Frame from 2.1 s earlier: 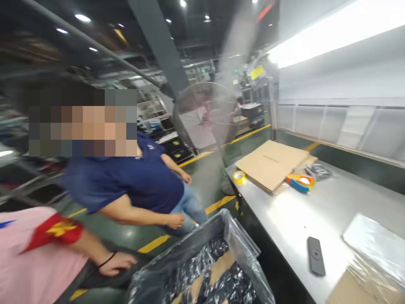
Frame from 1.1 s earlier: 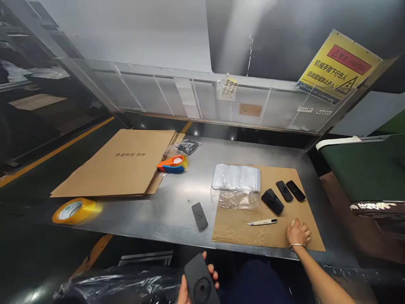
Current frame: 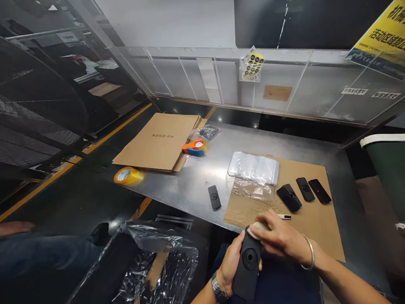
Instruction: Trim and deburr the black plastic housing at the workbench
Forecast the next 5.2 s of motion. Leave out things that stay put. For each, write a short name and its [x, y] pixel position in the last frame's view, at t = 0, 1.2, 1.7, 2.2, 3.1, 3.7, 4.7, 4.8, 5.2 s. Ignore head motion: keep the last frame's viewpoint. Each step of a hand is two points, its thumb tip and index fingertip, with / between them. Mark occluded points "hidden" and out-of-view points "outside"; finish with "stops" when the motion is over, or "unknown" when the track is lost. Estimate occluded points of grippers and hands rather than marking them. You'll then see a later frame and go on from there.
black plastic housing: [249, 263] [237, 221] [240, 216] [242, 214] [240, 212] [240, 211] [255, 212] stops
cream wedge-shaped sponge: [258, 229] [241, 213] [279, 205] [298, 221] stops
left hand: [244, 228]/[260, 248] [230, 205]/[235, 200] [250, 225]/[245, 205] [252, 223]/[246, 202] [242, 214]/[237, 196] [229, 200]/[240, 198] [247, 204]/[252, 200] stops
right hand: [263, 240]/[249, 229] [245, 229]/[235, 214] [278, 210]/[278, 201] [295, 221]/[303, 218] [258, 210]/[252, 203] [249, 227]/[247, 203] [265, 216]/[251, 214] [265, 218]/[251, 214] [264, 221]/[249, 216]

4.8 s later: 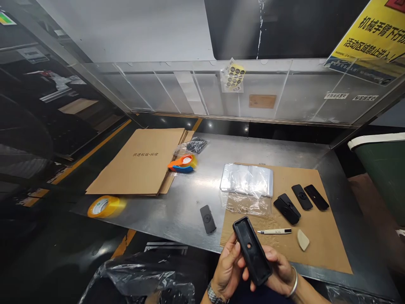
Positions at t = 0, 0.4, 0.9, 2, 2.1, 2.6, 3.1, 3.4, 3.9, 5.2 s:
black plastic housing: [252, 250] [250, 253] [247, 255] [216, 245] [213, 244] [202, 248] [200, 249] [200, 249] [200, 249] [187, 257]
white utility knife: [275, 231] [275, 231] [275, 231] [264, 232] [256, 239] [229, 276] [230, 273] [230, 272] [231, 269] [223, 274]
left hand: [242, 241]/[247, 232] [239, 243]/[245, 233] [236, 239]/[245, 235] [204, 234]/[222, 232] [199, 236]/[216, 230] [182, 249]/[206, 233] [180, 256]/[200, 233] [178, 259]/[195, 231] [179, 259]/[190, 230] [160, 279]/[167, 243]
right hand: [264, 256]/[247, 255] [263, 261]/[245, 257] [260, 267]/[242, 264] [264, 233]/[264, 237] [256, 240]/[258, 250] [233, 277]/[242, 286] [233, 275]/[242, 284] [234, 273]/[242, 283] [235, 272]/[241, 281] [239, 284]/[228, 263]

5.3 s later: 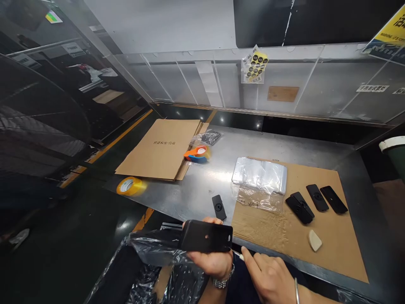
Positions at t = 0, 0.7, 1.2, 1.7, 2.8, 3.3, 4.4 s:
black plastic housing: [207, 236] [207, 239] [209, 230] [216, 231] [222, 231] [229, 228] [234, 227]
white utility knife: [241, 257] [241, 257] [246, 237] [252, 250] [255, 251] [261, 248] [256, 247]
left hand: [185, 250]/[189, 222] [187, 256]/[191, 224] [188, 236]/[207, 219] [198, 225]/[217, 217] [205, 225]/[222, 216] [217, 213]/[232, 216] [226, 210]/[239, 216]
right hand: [255, 269]/[243, 248] [256, 267]/[243, 249] [263, 247]/[249, 229] [260, 259]/[251, 241] [263, 259]/[253, 243] [265, 250]/[269, 257] [274, 252]/[267, 254]

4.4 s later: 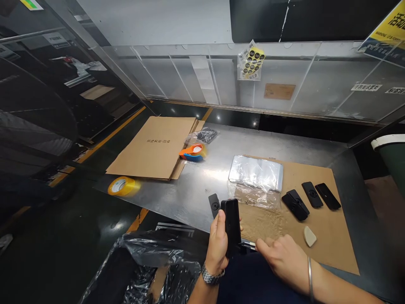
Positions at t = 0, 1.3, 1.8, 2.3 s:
white utility knife: [253, 246] hidden [270, 265] [251, 230]
left hand: [223, 209]/[235, 215] [228, 207]/[239, 215] [214, 207]/[233, 209] [221, 214]/[234, 211]

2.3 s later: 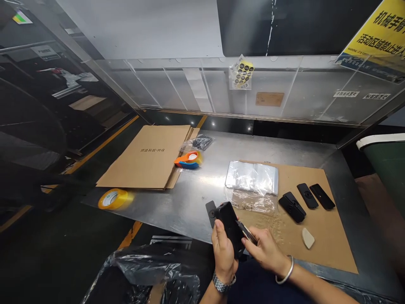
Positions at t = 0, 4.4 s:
black plastic housing: [230, 229] [259, 151]
left hand: [218, 221]/[231, 217] [260, 147]/[255, 145]
right hand: [242, 240]/[250, 247] [354, 149]/[349, 143]

